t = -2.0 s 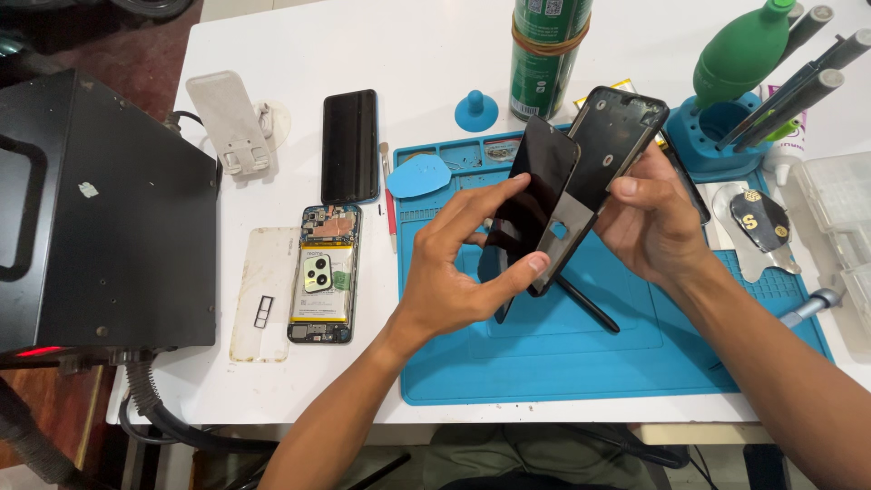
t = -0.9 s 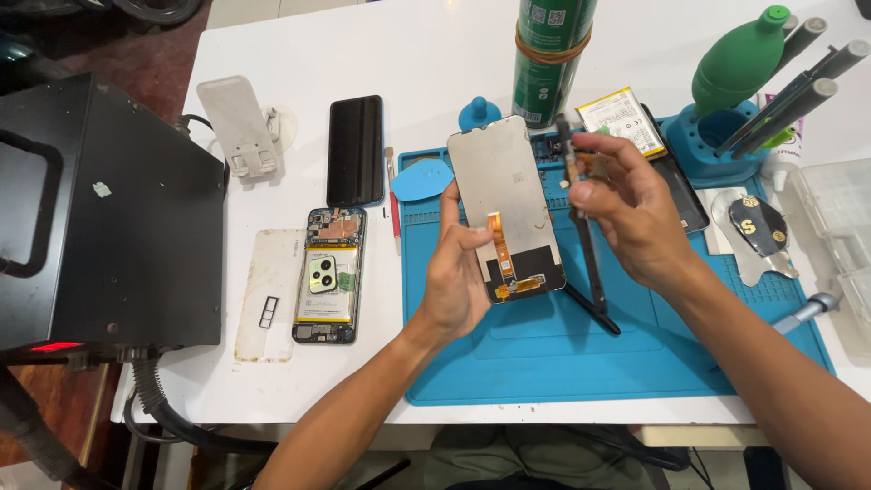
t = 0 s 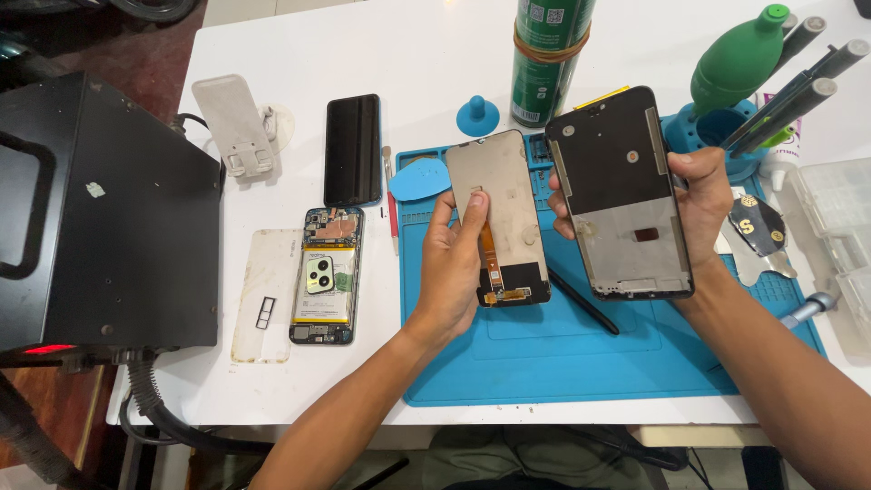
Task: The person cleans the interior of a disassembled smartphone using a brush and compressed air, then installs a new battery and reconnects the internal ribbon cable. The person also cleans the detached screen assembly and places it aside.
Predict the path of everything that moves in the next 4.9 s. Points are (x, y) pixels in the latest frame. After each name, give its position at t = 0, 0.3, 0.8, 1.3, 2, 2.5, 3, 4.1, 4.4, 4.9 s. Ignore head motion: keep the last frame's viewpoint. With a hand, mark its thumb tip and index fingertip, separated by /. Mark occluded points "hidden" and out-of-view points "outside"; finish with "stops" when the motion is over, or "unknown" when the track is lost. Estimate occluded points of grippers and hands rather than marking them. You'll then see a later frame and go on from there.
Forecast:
phone screen assembly with orange ribbon cable: (498, 218) (506, 232) (499, 242) hidden hidden hidden hidden hidden hidden hidden
phone midframe with circuit board: (621, 195) (608, 203) (528, 246) (527, 240) (529, 239) (539, 216) (542, 205) (517, 197) (519, 201) (544, 212)
white phone battery with yellow edges: (608, 99) (608, 99) (608, 99) (608, 99) (608, 99) (608, 99) (608, 99) (608, 99) (608, 99) (620, 129)
left hand: (479, 199)/(491, 198) (485, 205)/(487, 207) (495, 218)/(490, 189) (467, 205)/(536, 197) (466, 194)/(539, 192) (477, 166)/(551, 162) (488, 154)/(557, 156) (465, 150)/(529, 149) (500, 171)/(508, 152) (535, 191)/(534, 171)
right hand: (683, 155)/(572, 147) (647, 176)/(567, 167) (500, 251)/(534, 169) (494, 239)/(530, 165) (593, 201)/(663, 151) (592, 197)/(660, 126) (595, 187)/(664, 119) (585, 185)/(647, 154) (590, 179)/(656, 153) (593, 162)/(644, 128)

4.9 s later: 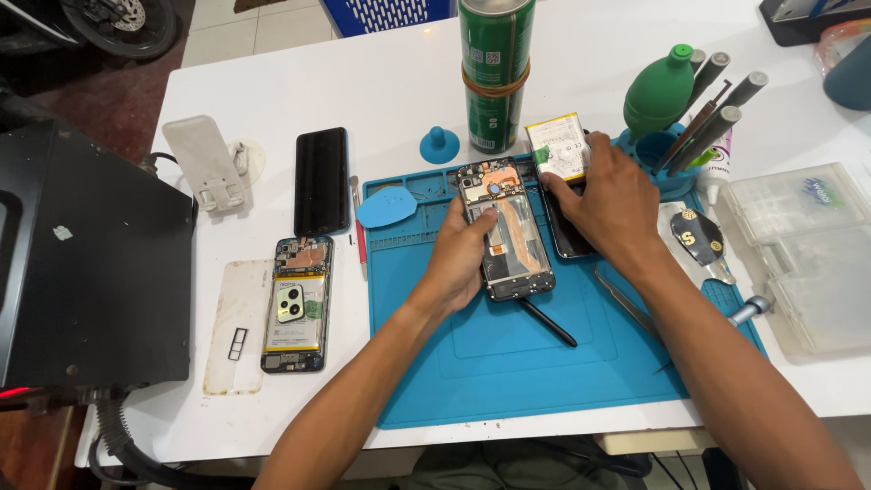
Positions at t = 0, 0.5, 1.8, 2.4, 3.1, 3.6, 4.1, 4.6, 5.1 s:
white phone battery with yellow edges: (559, 150) (570, 151) (522, 232) (519, 240) stops
left hand: (493, 209)/(492, 190) (490, 212)/(491, 191) (448, 190)/(506, 182) (462, 192)/(513, 188) (460, 195)/(512, 189) (451, 193)/(515, 184) (460, 195)/(493, 192) (470, 203)/(494, 198) (470, 208)/(491, 188)
right hand: (546, 180)/(591, 146) (576, 146)/(587, 145) (525, 191)/(520, 195) (520, 201)/(529, 192) (522, 196)/(528, 190) (519, 194)/(524, 189) (511, 192)/(524, 195) (516, 191)/(524, 194) (518, 192)/(527, 197)

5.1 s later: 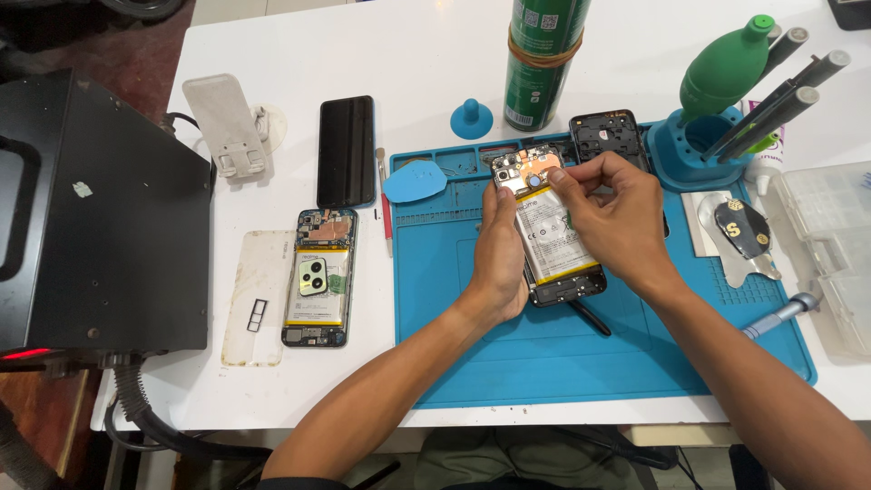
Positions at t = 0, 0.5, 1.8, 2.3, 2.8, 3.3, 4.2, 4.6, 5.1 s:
phone midframe with circuit board: (547, 226) (543, 225) (515, 210) (513, 209) (516, 209) (513, 208) (513, 206) (516, 208) (532, 217)
white phone battery with yellow edges: (554, 233) (548, 230) (522, 218) (535, 212) (527, 217) (522, 216) (522, 214) (525, 217) (536, 227)
left hand: (501, 192)/(523, 172) (496, 189)/(516, 168) (470, 184)/(491, 157) (457, 181)/(514, 163) (458, 181)/(513, 162) (457, 187)/(511, 167) (451, 182)/(513, 161) (533, 196)/(500, 167) (534, 212)/(509, 187)
right hand: (555, 177)/(563, 183) (554, 194)/(567, 185) (514, 224)/(523, 170) (527, 202)/(536, 176) (518, 209)/(529, 180) (513, 203)/(542, 169) (515, 226)/(539, 176) (559, 201)/(550, 185) (605, 197)/(594, 204)

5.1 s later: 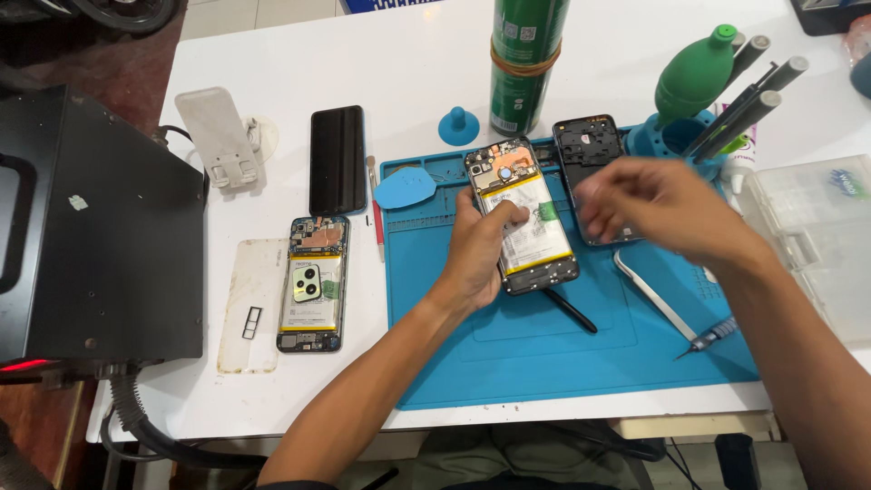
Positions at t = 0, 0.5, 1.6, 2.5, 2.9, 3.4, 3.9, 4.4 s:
phone midframe with circuit board: (521, 215) (569, 188) (599, 177) (602, 176) (602, 174) (601, 164) (556, 195) (532, 198)
white phone battery with yellow edges: (525, 225) (576, 194) (614, 182) (615, 182) (615, 181) (616, 172) (568, 204) (545, 206)
left hand: (523, 210)/(498, 186) (561, 185)/(548, 157) (590, 179)/(574, 161) (588, 180)/(571, 150) (590, 181)/(572, 152) (590, 165)/(562, 150) (547, 197)/(541, 183) (527, 201)/(517, 188)
right hand: (591, 193)/(580, 200) (647, 167)/(642, 172) (625, 188)/(639, 172) (628, 186)/(646, 169) (633, 181)/(641, 159) (639, 173)/(639, 149) (642, 182)/(651, 178) (638, 197)/(643, 174)

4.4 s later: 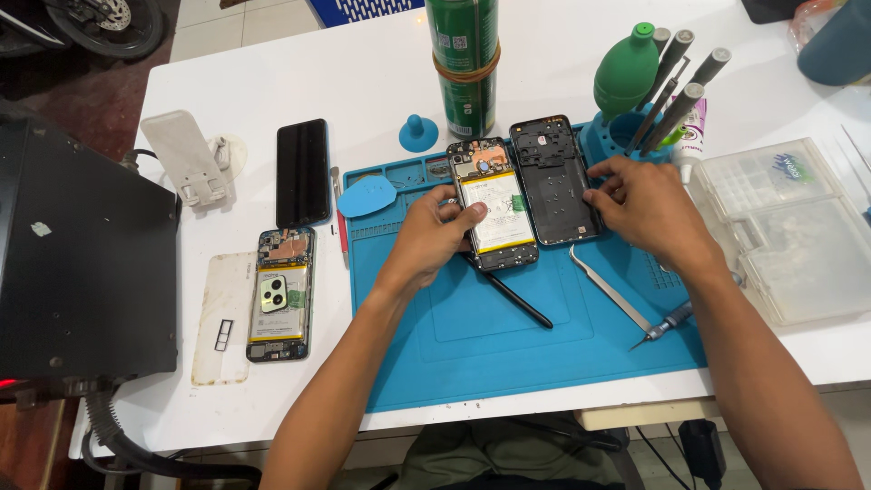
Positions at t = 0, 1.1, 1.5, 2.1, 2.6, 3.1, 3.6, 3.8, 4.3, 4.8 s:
left hand: (483, 206)/(477, 194) (488, 211)/(458, 188) (545, 189)/(550, 176) (555, 194)/(552, 184) (563, 173)/(556, 170) (576, 169)/(567, 170) (577, 164)/(576, 165) (580, 168)/(580, 167) (578, 172)/(579, 167) (579, 166)/(573, 169)
right hand: (590, 196)/(595, 173) (578, 182)/(586, 186) (571, 182)/(571, 189) (579, 177)/(579, 186) (590, 202)/(600, 184) stops

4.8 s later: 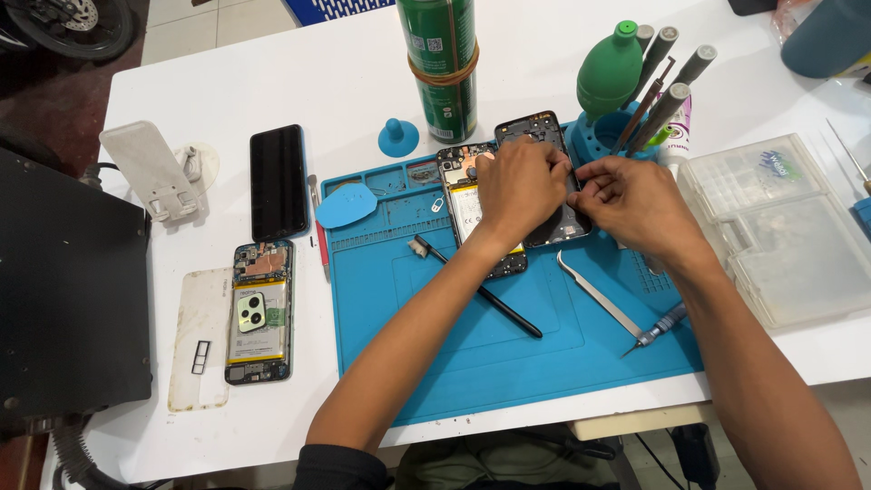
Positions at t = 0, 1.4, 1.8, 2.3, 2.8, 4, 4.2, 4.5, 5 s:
phone midframe with circuit board: (482, 211) (482, 211) (482, 211) (482, 211) (482, 211) (482, 211) (482, 211) (447, 237) (450, 237)
white phone battery with yellow edges: (479, 219) (479, 219) (479, 219) (479, 219) (479, 219) (479, 219) (479, 219) (447, 248) (451, 247)
left hand: (564, 166)/(557, 169) (546, 190)/(556, 176) (541, 186)/(554, 174) (542, 184)/(554, 174) (538, 188)/(555, 172) (540, 178)/(551, 173) (501, 164)/(497, 144) (447, 208)/(412, 198) (443, 209)/(434, 221)
right hand: (573, 201)/(582, 180) (560, 215)/(568, 171) (558, 215)/(559, 176) (559, 216)/(563, 175) (559, 216)/(565, 169) (558, 218)/(574, 181) (558, 218)/(572, 186) stops

